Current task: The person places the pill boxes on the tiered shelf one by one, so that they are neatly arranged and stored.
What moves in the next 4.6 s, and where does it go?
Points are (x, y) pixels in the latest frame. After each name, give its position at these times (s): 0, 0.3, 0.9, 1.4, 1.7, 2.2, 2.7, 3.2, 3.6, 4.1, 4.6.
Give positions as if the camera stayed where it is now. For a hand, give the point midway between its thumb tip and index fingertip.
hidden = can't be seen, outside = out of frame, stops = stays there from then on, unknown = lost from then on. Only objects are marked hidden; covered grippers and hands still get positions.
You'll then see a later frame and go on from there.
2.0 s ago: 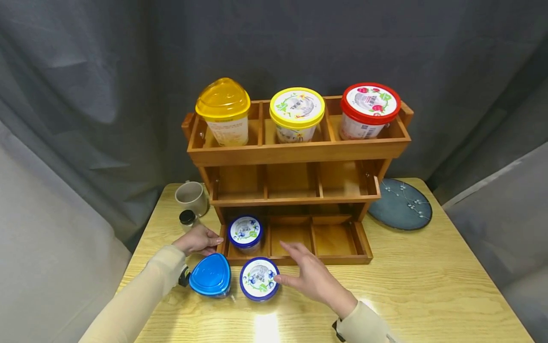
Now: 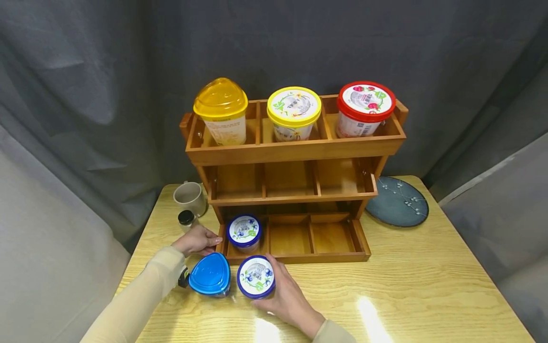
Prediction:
round tub with blue-rimmed white lid: (257, 278) (257, 278) (270, 275) (292, 243) (295, 236) (293, 229) (291, 227) (289, 229) stops
right hand: (269, 275) (269, 275) (282, 271) (302, 241) (306, 233) (303, 224) (301, 223) (299, 225) (300, 229) stops

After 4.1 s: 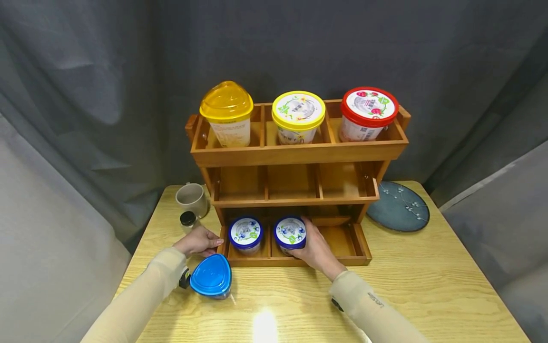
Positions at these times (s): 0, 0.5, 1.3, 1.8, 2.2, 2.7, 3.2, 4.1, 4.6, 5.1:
tub with triangular blue lid: (211, 277) (211, 277) (211, 277) (211, 277) (211, 277) (212, 276) (216, 280) (295, 267) (338, 247) (348, 231)
right hand: (302, 232) (304, 231) (259, 273) (241, 279) (233, 276) (227, 275) (231, 279) (304, 268) (346, 249) (354, 233)

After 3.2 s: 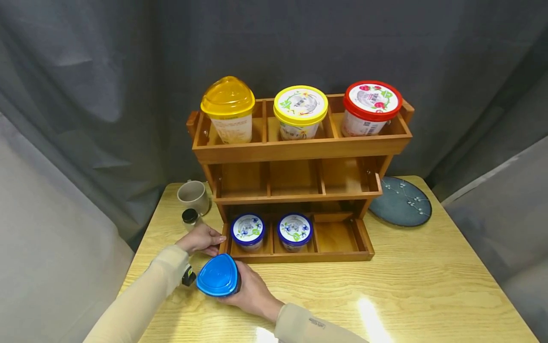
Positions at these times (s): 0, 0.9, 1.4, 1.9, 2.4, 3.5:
tub with triangular blue lid: (219, 277) (298, 264) (341, 243) (351, 227) (343, 225) (338, 228)
right hand: (234, 276) (307, 264) (348, 245) (357, 229) (348, 226) (346, 230)

